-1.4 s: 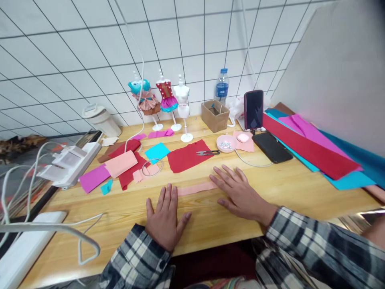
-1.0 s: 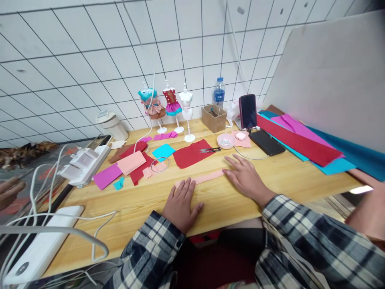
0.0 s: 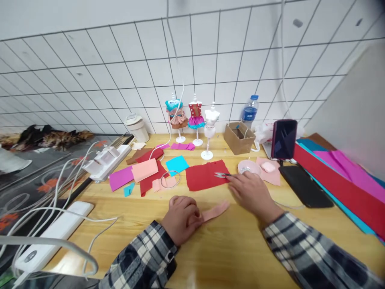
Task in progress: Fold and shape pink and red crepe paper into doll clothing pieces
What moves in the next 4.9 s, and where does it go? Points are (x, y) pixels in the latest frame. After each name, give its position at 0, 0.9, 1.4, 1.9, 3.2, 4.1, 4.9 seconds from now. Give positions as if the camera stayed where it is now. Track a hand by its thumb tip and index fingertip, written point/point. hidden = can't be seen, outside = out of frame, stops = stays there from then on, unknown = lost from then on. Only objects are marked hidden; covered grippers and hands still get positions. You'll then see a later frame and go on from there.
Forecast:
long pink crepe paper strip: (209, 214) (221, 187) (221, 187) (214, 190) (213, 206) (215, 205) (209, 202)
red crepe paper rectangle: (206, 175) (209, 172) (213, 170) (210, 175) stops
black-handled thread snips: (224, 176) (247, 190) (261, 199) stops
left hand: (199, 221)/(199, 216) (201, 201)/(205, 190) (200, 204)/(208, 195) (201, 207)/(200, 203) (204, 213)/(198, 216) (195, 218)/(199, 206) (191, 206)/(196, 198)
right hand: (232, 184)/(228, 178) (250, 190)/(248, 192) (221, 199)/(217, 181) (229, 208)/(230, 207) (231, 211)/(228, 211) (238, 210)/(232, 210) (224, 202)/(220, 196)

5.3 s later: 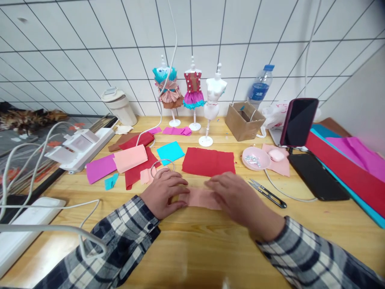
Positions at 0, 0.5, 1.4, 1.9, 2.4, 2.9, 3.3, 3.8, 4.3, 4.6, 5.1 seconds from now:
long pink crepe paper strip: (206, 197) (206, 193) (209, 189) stops
thin white tape roll: (162, 167) (162, 167) (152, 156) (199, 192) (200, 191) (196, 189) (192, 185) (177, 177) (175, 173) (175, 174) (150, 165)
strip of white tape: hidden hidden hidden hidden hidden hidden (208, 199) (202, 193) (200, 194) (198, 195) (208, 183)
left hand: (185, 202)/(190, 192) (180, 194)/(184, 184) (153, 171)/(154, 170) (200, 209)/(201, 208) (199, 212)/(209, 211) (195, 207)/(207, 202) (191, 203)/(201, 198) (174, 191)/(179, 191) (172, 184)/(176, 182) (173, 181)/(175, 181) (164, 171)/(159, 159)
right hand: (211, 195)/(205, 184) (219, 206)/(216, 205) (218, 202)/(212, 196) (206, 211)/(206, 194) (211, 205)/(213, 193) (213, 203)/(219, 196) (218, 197)/(215, 197) (224, 191)/(223, 194) (225, 202)/(219, 205) (224, 208)/(215, 209) (232, 183)/(232, 184)

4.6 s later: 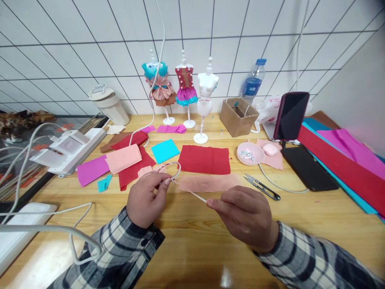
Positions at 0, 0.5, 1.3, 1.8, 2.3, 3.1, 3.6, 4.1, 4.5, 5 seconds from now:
thin white tape roll: (169, 173) (144, 164) (144, 169) stops
strip of white tape: (192, 193) (203, 180) (204, 195) (193, 191) hidden hidden (184, 187) stops
left hand: (167, 180)/(170, 179) (158, 170)/(153, 158) (183, 194)/(186, 187) (177, 188)/(181, 187) (177, 194)/(178, 197) (193, 222)/(195, 196) (204, 233)/(197, 194) (204, 232)/(197, 194) (204, 233)/(198, 194) (174, 205)/(177, 200)
right hand: (218, 204)/(210, 206) (226, 179)/(226, 180) (218, 187)/(221, 190) (205, 185)/(210, 188) unknown

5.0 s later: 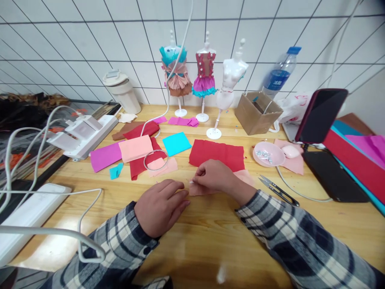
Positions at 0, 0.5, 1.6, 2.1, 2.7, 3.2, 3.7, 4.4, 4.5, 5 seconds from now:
strip of white tape: (192, 181) (197, 180) (201, 183) (200, 183) (204, 184) (203, 184) (206, 184) (207, 185) (207, 185) (216, 184)
left hand: (186, 199)/(189, 195) (191, 200)/(195, 186) (190, 203)/(195, 189) (192, 207)/(197, 187) (200, 225)/(200, 185) (202, 227)/(199, 185) (201, 227)/(198, 185) (201, 226)/(198, 185) (201, 226)/(199, 185) (200, 222)/(200, 185)
right hand: (194, 179)/(197, 182) (195, 179)/(196, 182) (209, 178)/(211, 178) (208, 178)/(211, 178) (208, 178)/(211, 179) (208, 178)/(212, 178) (214, 177)/(216, 176) (217, 179)/(221, 174) (218, 179)/(222, 173) (228, 177)/(226, 172)

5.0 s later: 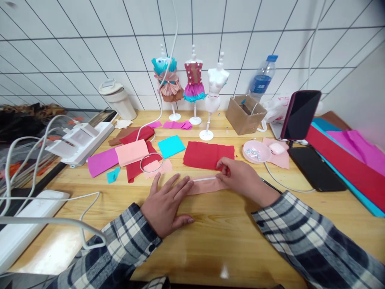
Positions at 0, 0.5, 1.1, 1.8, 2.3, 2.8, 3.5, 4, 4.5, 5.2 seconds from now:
black-handled thread snips: (271, 185) (271, 185) (271, 185) (271, 185) (271, 185) (254, 176) (268, 187) (256, 177) hidden hidden
left hand: (195, 219)/(194, 184) (199, 211)/(198, 182) (197, 208)/(199, 183) (206, 202)/(210, 192) (190, 188)/(196, 179) (202, 212)/(207, 191) (201, 207)/(206, 192) (203, 210)/(207, 193) (204, 212)/(207, 193) (204, 213)/(207, 193)
right hand: (220, 176)/(218, 171) (219, 189)/(206, 179) (231, 182)/(220, 178) (226, 182)/(226, 185) (256, 162)/(254, 169) (258, 176)/(255, 178) (267, 195)/(259, 188) (252, 189)/(251, 193) (237, 176)/(236, 178) (238, 153)/(239, 157)

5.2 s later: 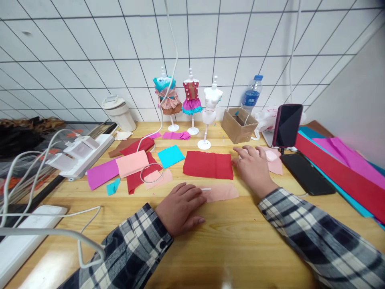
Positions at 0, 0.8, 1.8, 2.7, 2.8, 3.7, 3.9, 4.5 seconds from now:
thin white tape roll: (152, 173) hidden (170, 166) (197, 183) (198, 183) (194, 174) (192, 176) (157, 165)
left hand: (205, 221)/(207, 202) (165, 180)/(166, 176) (173, 178)/(173, 170) (209, 195)/(208, 192) (209, 195)/(209, 193) (192, 188)/(196, 189) (191, 186)/(193, 190) (163, 165)/(156, 161)
right hand: (235, 161)/(235, 165) (246, 120)/(251, 110) (224, 188)/(216, 183) (212, 192)/(212, 185) (213, 192)/(210, 182) (227, 177)/(228, 180) (227, 181)/(226, 183) (230, 182)/(232, 186)

